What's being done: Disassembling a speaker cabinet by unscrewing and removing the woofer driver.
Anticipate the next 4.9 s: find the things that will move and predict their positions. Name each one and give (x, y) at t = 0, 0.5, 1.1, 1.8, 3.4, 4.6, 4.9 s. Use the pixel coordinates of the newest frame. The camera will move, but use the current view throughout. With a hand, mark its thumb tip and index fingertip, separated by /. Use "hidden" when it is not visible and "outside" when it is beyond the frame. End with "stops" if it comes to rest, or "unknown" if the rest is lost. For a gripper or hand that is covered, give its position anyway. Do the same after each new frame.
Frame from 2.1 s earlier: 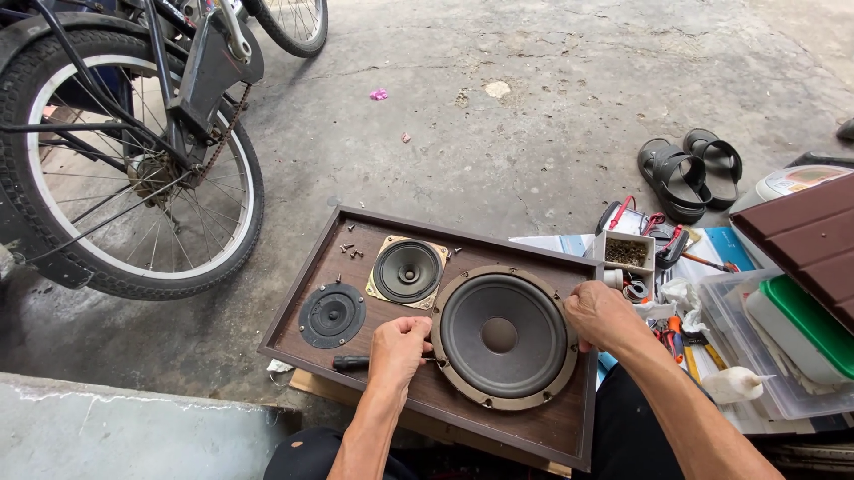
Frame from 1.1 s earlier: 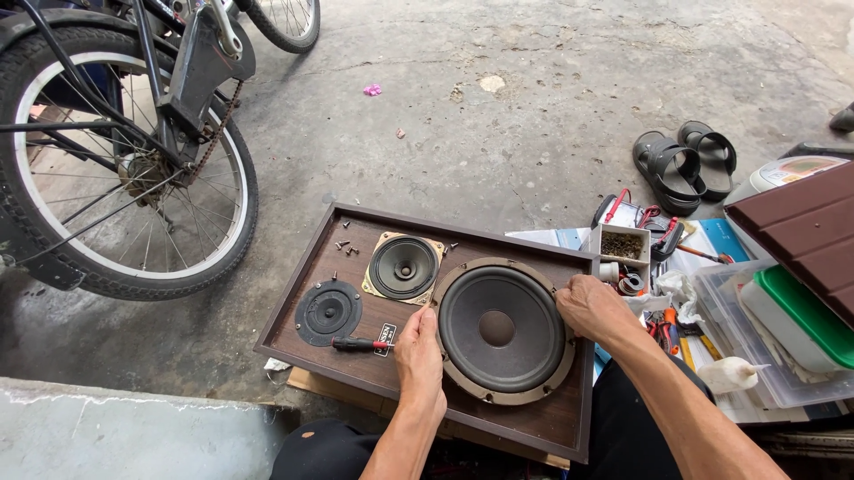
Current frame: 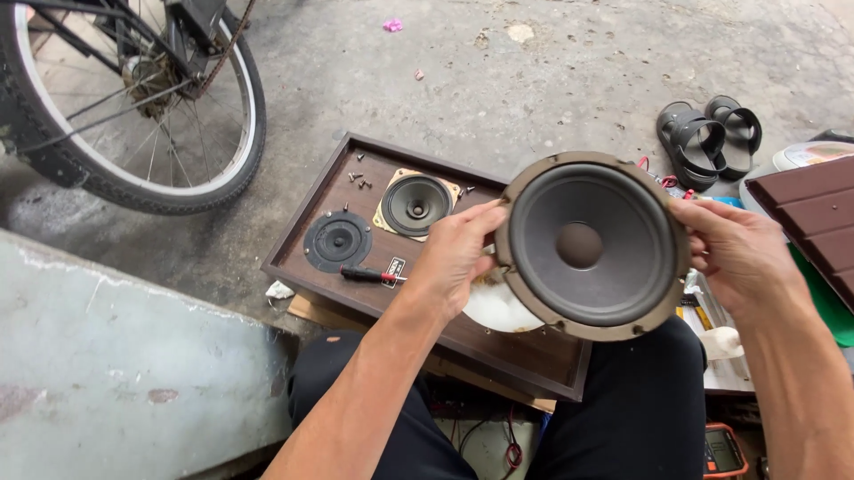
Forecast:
large round woofer driver: (590, 247) (670, 272) (749, 239) (692, 323) hidden (512, 417) (507, 431)
black speaker wire: hidden hidden (513, 281) (513, 281) (513, 281) (490, 305) (486, 305)
left hand: (506, 213)/(507, 204) (615, 212)/(620, 233) (721, 270)/(710, 261) (663, 388)/(623, 319) unknown
right hand: (666, 206)/(665, 210) (750, 250)/(746, 247) (775, 272)/(752, 260) (787, 246)/(760, 254) unknown

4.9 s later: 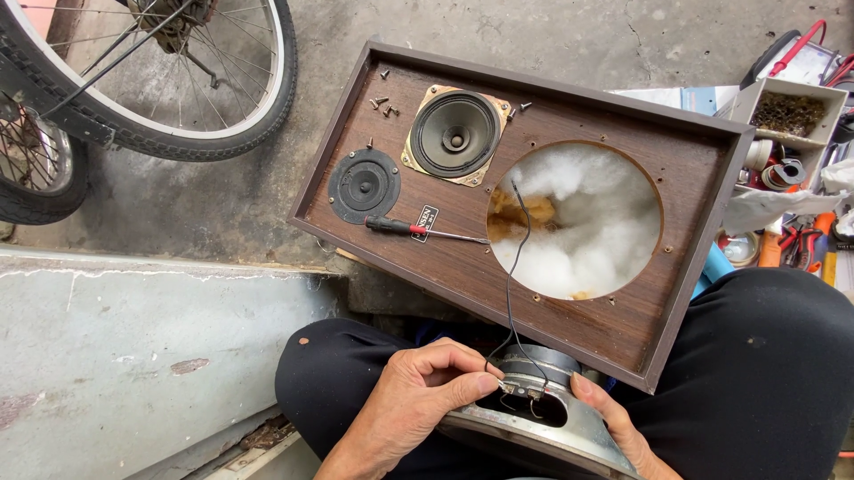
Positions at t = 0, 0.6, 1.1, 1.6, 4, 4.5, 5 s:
large round woofer driver: (536, 416) (540, 422) (541, 432) (543, 433) hidden hidden (532, 450)
black speaker wire: (508, 283) (509, 284) (513, 292) (515, 299) (496, 297) (507, 297) (490, 297)
left hand: (494, 382)/(496, 383) (496, 382)/(498, 385) (500, 389)/(497, 395) (498, 390)/(496, 397) (491, 411)/(492, 411) (491, 410)/(478, 415) (462, 369)/(447, 372)
right hand: (578, 414)/(525, 425) (575, 381)/(531, 391) stops

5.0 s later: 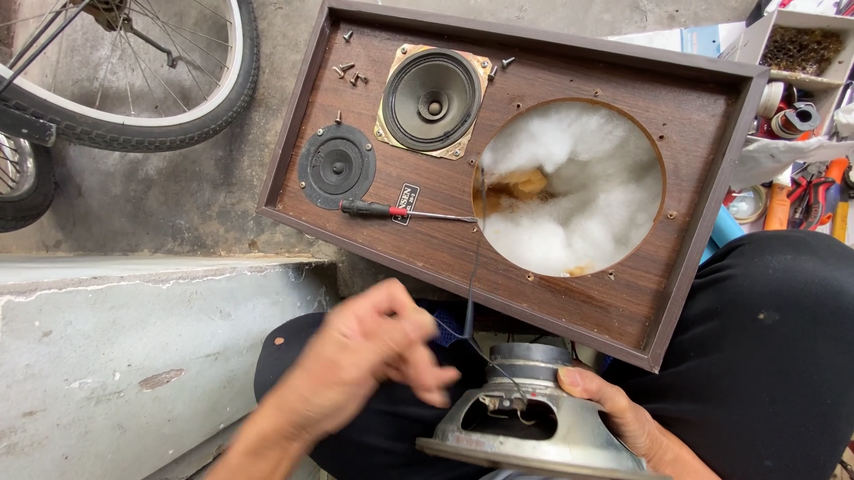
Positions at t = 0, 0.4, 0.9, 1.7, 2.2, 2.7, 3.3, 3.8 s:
black speaker wire: (474, 273) (486, 267) (512, 265) stops
left hand: (450, 350)/(435, 353) (488, 360)/(487, 365) (530, 370)/(528, 385) (529, 358)/(523, 375) (528, 371)/(526, 377) (524, 374)/(512, 392) (522, 369)/(511, 385) (521, 362)/(509, 379)
right hand: outside/(579, 390) (582, 450)/(572, 363) (575, 458)/(570, 363) (578, 456)/(567, 354) (576, 449)/(560, 357) (573, 445)/(556, 361) (574, 450)/(560, 362) (566, 396)/(543, 357)

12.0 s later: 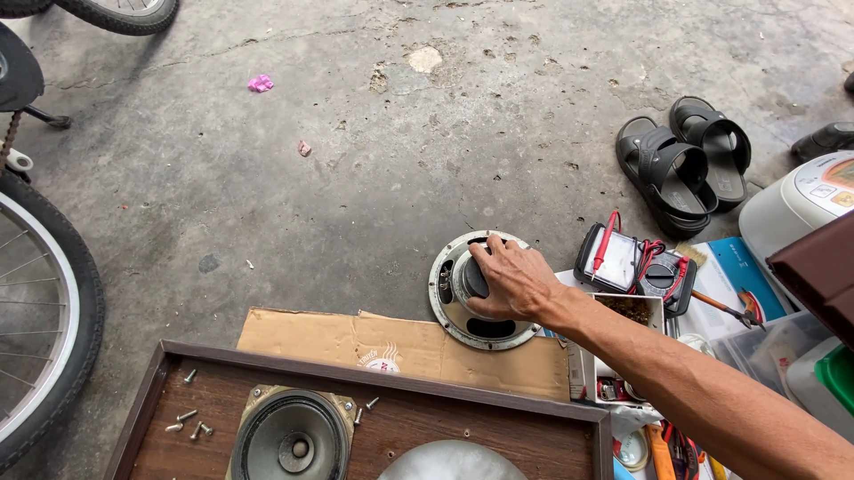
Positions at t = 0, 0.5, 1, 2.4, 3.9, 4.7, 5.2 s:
right hand: (470, 304)/(478, 257) (473, 302)/(479, 252) (660, 414)/(650, 395) (479, 371)/(487, 305) outside outside outside

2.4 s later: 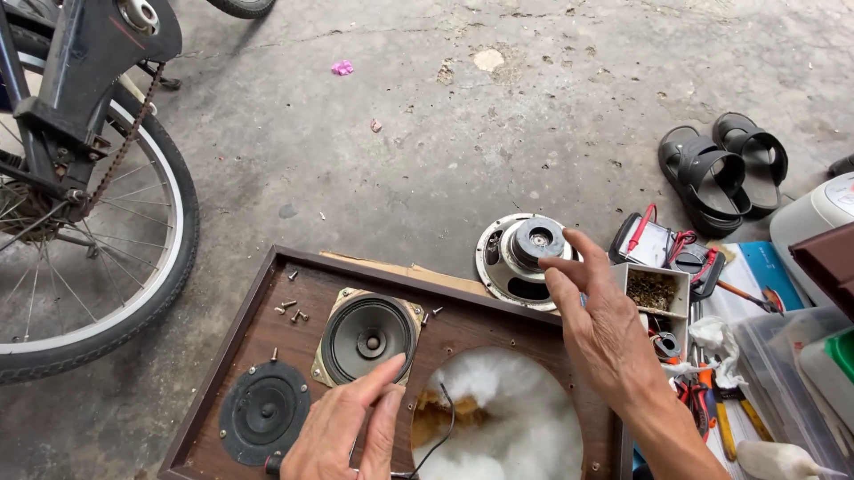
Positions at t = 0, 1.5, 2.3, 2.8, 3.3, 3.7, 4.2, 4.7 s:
black speaker wire: (438, 444) (438, 444) (438, 444) (438, 444) (438, 444) (438, 444) outside outside
left hand: (391, 386)/(396, 353) (386, 390)/(374, 340) (368, 409)/(390, 341) outside/(391, 450) outside outside outside outside
right hand: (554, 274)/(560, 233) (620, 430)/(604, 392) (592, 447)/(572, 389) outside outside outside outside outside

